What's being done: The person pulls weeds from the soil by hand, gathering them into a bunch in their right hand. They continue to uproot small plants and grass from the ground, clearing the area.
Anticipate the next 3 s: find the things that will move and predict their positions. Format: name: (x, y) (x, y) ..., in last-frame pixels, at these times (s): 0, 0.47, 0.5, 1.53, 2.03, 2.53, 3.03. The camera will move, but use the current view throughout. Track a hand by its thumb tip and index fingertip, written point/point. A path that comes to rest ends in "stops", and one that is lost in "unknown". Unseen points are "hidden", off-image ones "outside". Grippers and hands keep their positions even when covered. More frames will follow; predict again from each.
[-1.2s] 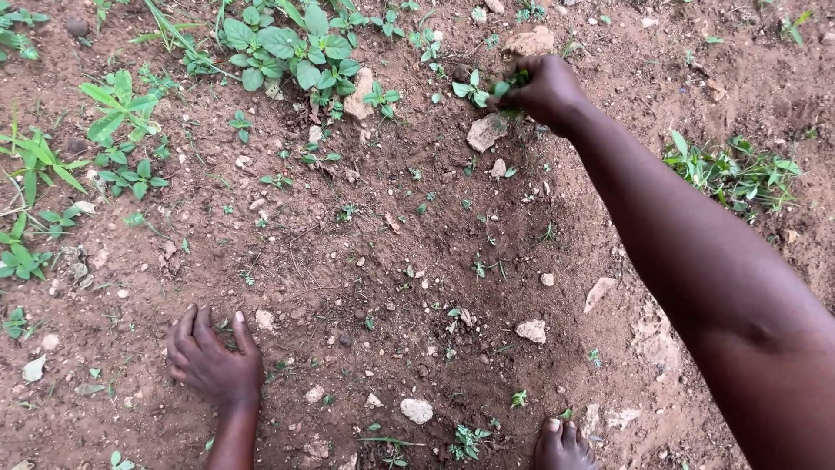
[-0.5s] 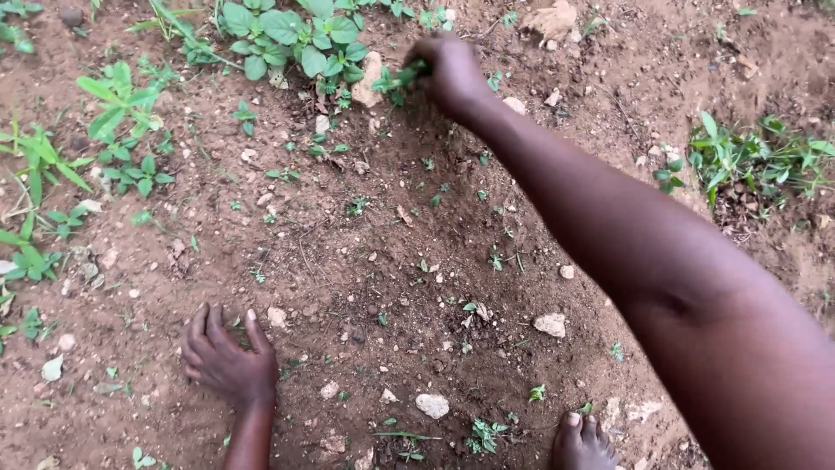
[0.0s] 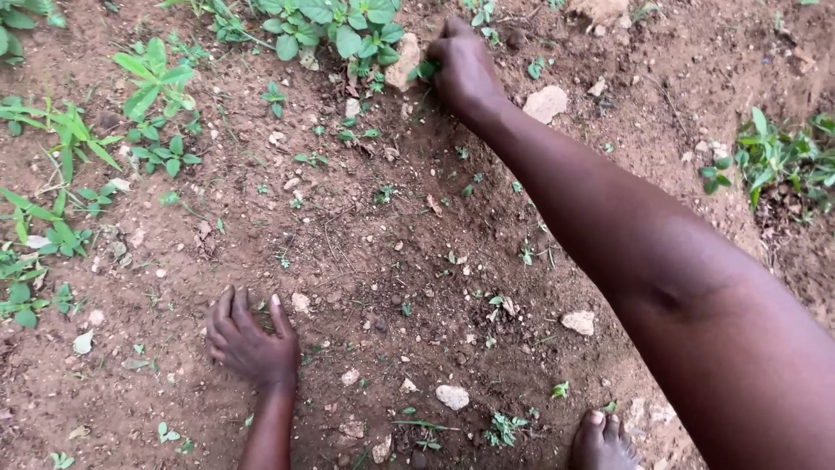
bunch of green weeds: (425, 69) (437, 61) (438, 62) (379, 192) (499, 215) (534, 226) (600, 155)
right hand: (434, 58)/(429, 54) (441, 58)/(440, 64) (443, 63)/(444, 72) (389, 208)/(370, 199) (505, 222)/(483, 221) (536, 211)/(523, 224) (603, 155)/(587, 155)

